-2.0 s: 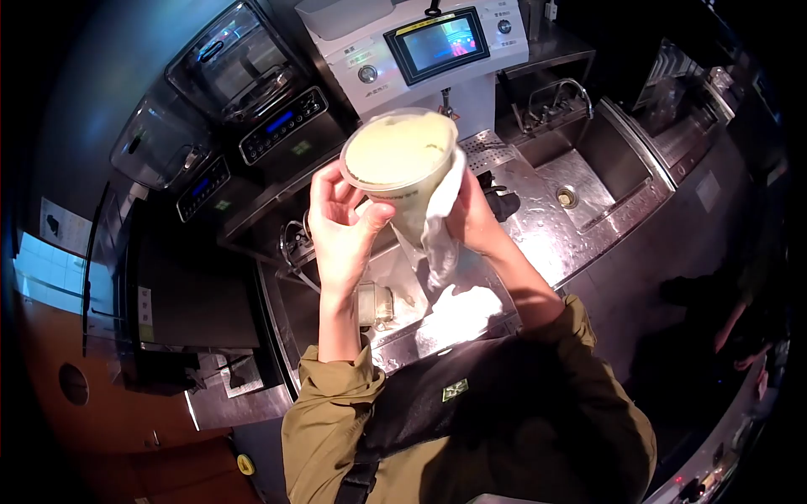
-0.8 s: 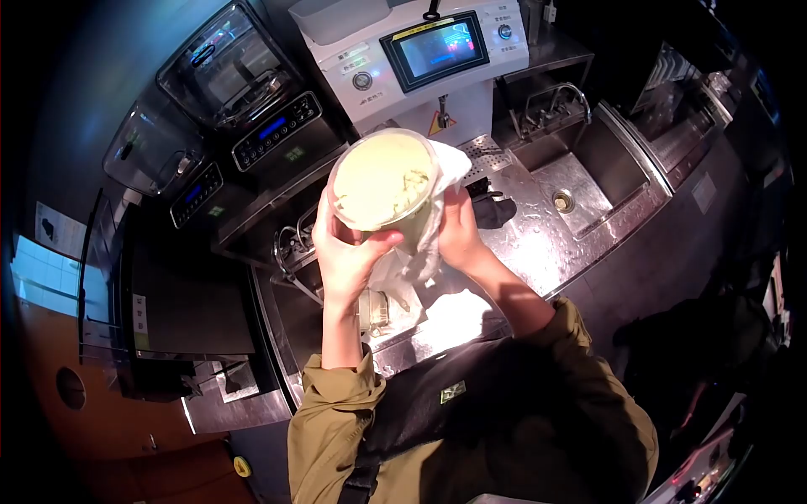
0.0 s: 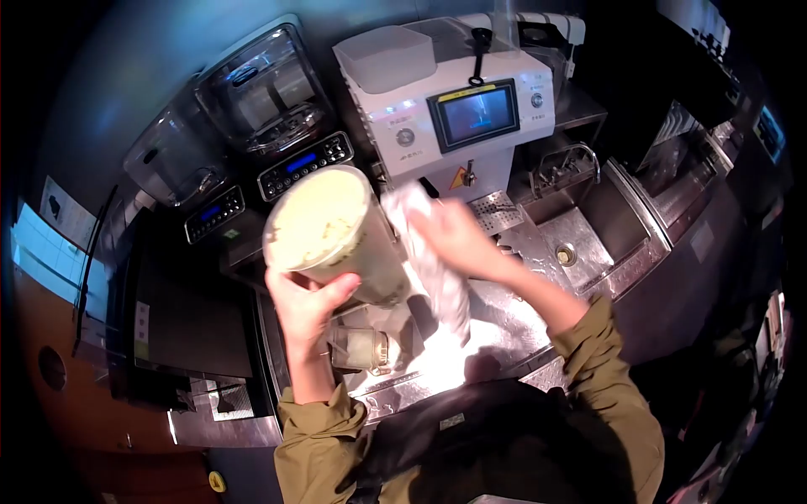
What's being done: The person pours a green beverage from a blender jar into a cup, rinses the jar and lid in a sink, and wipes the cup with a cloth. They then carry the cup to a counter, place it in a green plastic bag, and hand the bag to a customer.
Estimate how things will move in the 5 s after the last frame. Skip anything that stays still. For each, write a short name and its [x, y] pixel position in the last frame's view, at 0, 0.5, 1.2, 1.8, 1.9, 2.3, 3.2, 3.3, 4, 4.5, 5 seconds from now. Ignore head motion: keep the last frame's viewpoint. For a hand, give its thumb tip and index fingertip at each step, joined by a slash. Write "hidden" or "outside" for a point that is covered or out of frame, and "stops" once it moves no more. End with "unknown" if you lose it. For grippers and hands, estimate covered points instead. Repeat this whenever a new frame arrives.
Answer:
clear cup of green drink: [334, 233] [221, 296] [272, 349] [346, 320] [345, 320] [365, 313] [391, 320] [406, 316] outside outside hidden
white cloth: [431, 252] outside [371, 49] [371, 49] [371, 49] [371, 49] [371, 49] [371, 49] hidden hidden hidden
left hand: [359, 277]/[311, 214] [246, 327]/[214, 280] [293, 392]/[237, 351] [323, 333]/[329, 317] [321, 323]/[328, 314] [322, 323]/[319, 325] [305, 342]/[310, 335] [312, 338]/[315, 330] outside outside unknown
right hand: [406, 215]/[421, 239] outside [319, 390]/[288, 342] [350, 344]/[350, 316] [348, 343]/[350, 317] [354, 338]/[359, 318] [392, 347]/[386, 323] [406, 347]/[399, 319] outside outside unknown

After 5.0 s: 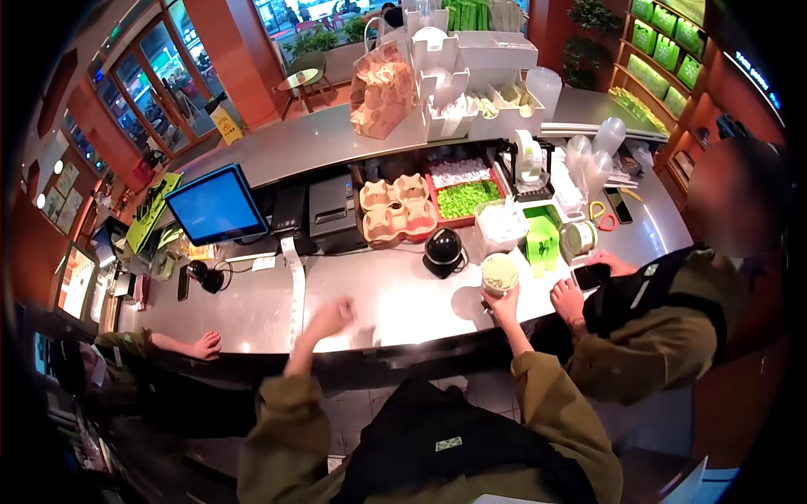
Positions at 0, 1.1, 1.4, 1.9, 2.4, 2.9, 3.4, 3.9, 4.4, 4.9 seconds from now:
clear cup of green drink: [499, 276] [496, 270] [496, 270] [496, 270] [496, 270] [496, 270] [496, 266] [497, 266] [498, 272] [396, 264]
clear plastic dome lid: hidden [444, 72] [446, 62] [451, 57] [489, 280] [495, 256] [496, 259] [497, 259] [497, 265] [388, 250]
left hand: [352, 313]/[349, 308] [431, 72]/[443, 54] [438, 69]/[441, 47] [449, 64]/[447, 38] [468, 283]/[476, 249] [453, 260]/[456, 253] [483, 256]/[484, 253] [490, 243]/[497, 247] [496, 282]/[506, 249] [391, 266]/[389, 235]
right hand: [482, 293]/[503, 275] [487, 393]/[490, 392] [484, 395]/[482, 395] [502, 365]/[503, 363] [484, 298]/[513, 271] [481, 262]/[513, 240] [480, 260]/[507, 237] [481, 260]/[505, 235] [531, 258]/[528, 253] [449, 263]/[470, 244]

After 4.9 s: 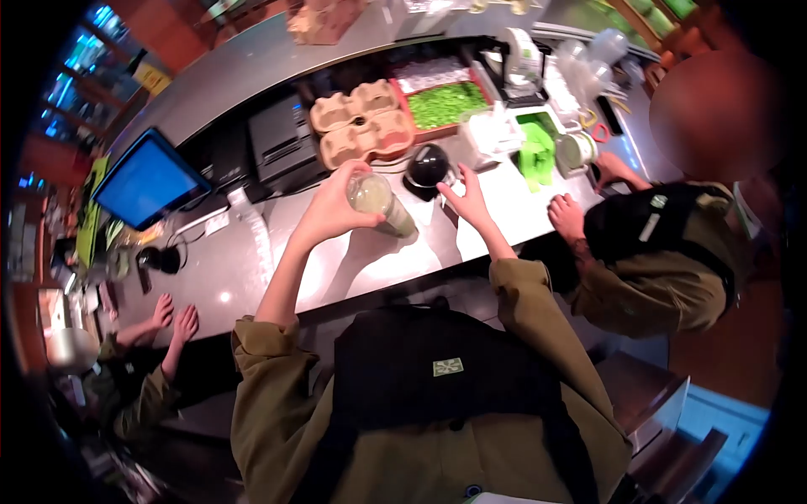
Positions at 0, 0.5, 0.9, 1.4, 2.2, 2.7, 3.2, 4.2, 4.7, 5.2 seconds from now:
clear cup of green drink: [381, 205] [323, 203] [302, 192] [187, 42] [204, 62] [209, 62] [246, 202] [286, 243] [279, 246] [279, 246]
clear plastic dome lid: [369, 194] [314, 198] [292, 185] [176, 29] [193, 49] [201, 48] [228, 185] [275, 237] [268, 243] [268, 243]
black barcode scanner: [427, 169] [378, 191] [403, 187] stops
green wrapped straw: hidden hidden hidden hidden hidden outside [272, 73] [291, 69] stops
green plastic bag: [536, 151] [536, 151] [536, 151] [536, 151] [536, 151] [536, 151] [536, 151] [539, 140] [546, 136] [577, 131]
left hand: [380, 217]/[369, 173] [320, 220]/[313, 176] [294, 208]/[290, 161] [177, 38]/[176, 14] [188, 65]/[197, 35] [197, 59]/[201, 30] [229, 203]/[241, 150] [295, 250]/[279, 211] [540, 151]/[544, 141] [548, 155]/[548, 150]
right hand: [440, 189]/[461, 163] [379, 215]/[381, 163] [404, 207]/[418, 157] outside outside outside [257, 79]/[264, 59] [556, 127]/[555, 130] [561, 144]/[559, 146] [606, 125]/[601, 127]

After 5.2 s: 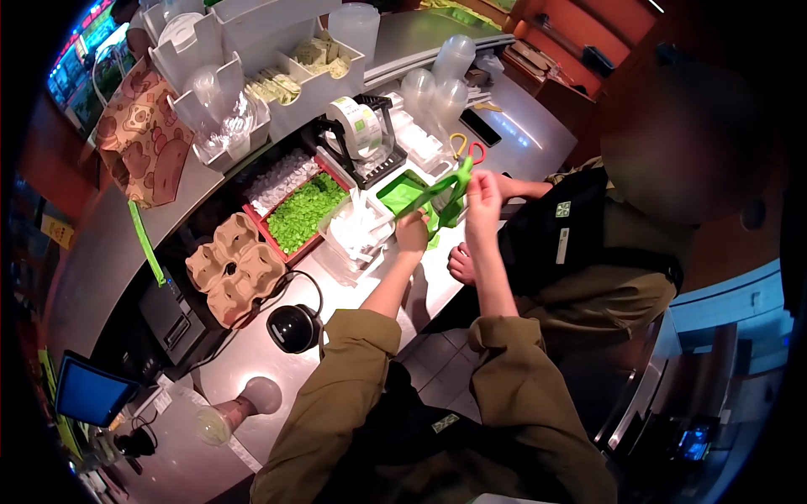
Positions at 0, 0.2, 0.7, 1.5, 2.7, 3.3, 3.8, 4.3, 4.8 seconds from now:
clear cup of green drink: [224, 420] [224, 420] [224, 420] [224, 420] [224, 420] [224, 420] [182, 446] [199, 441] [212, 437]
clear plastic dome lid: [213, 426] [213, 426] [213, 426] [213, 426] [213, 426] [213, 426] [173, 451] [190, 442] [208, 437]
green plastic bag: [440, 200] [451, 234] [280, 469] [220, 479] [249, 473] [259, 443] [240, 437] [240, 429] [218, 424]
left hand: [425, 220]/[424, 213] [432, 230]/[429, 215] [305, 449]/[301, 441] [191, 444]/[209, 452] [227, 463]/[232, 452] [244, 460]/[219, 439] [190, 454]/[153, 446] [210, 447]/[175, 436] [234, 444]/[198, 431]
right hand: [471, 177]/[467, 182] [505, 201]/[500, 201] [320, 445]/[308, 439] [253, 441]/[249, 436] [291, 444]/[287, 437] [274, 418]/[272, 415] [253, 406]/[249, 406] [239, 406]/[236, 408] [150, 310]/[160, 280]

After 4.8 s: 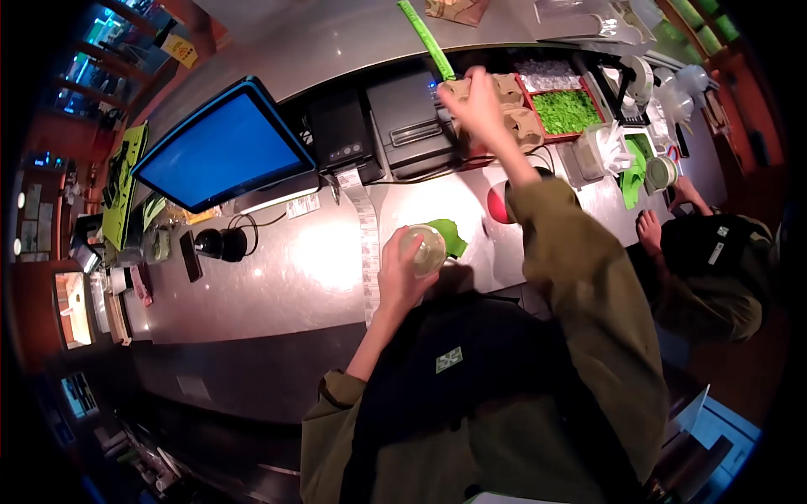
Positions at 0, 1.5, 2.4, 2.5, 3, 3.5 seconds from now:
green wrapped straw: [426, 40] hidden hidden hidden [358, 283] [229, 30]
green plastic bag: [445, 239] [403, 261] [406, 245] [401, 246] [405, 244] [324, 20]
left hand: [435, 272]/[420, 236] [368, 267]/[372, 265] [385, 229]/[380, 209] [407, 244]/[399, 213] [377, 244]/[390, 212] [190, 146]/[186, 131]
right hand: [442, 89]/[471, 73] [458, 244]/[458, 237] [426, 239]/[411, 227] [414, 241]/[402, 226] [415, 232]/[405, 223] outside

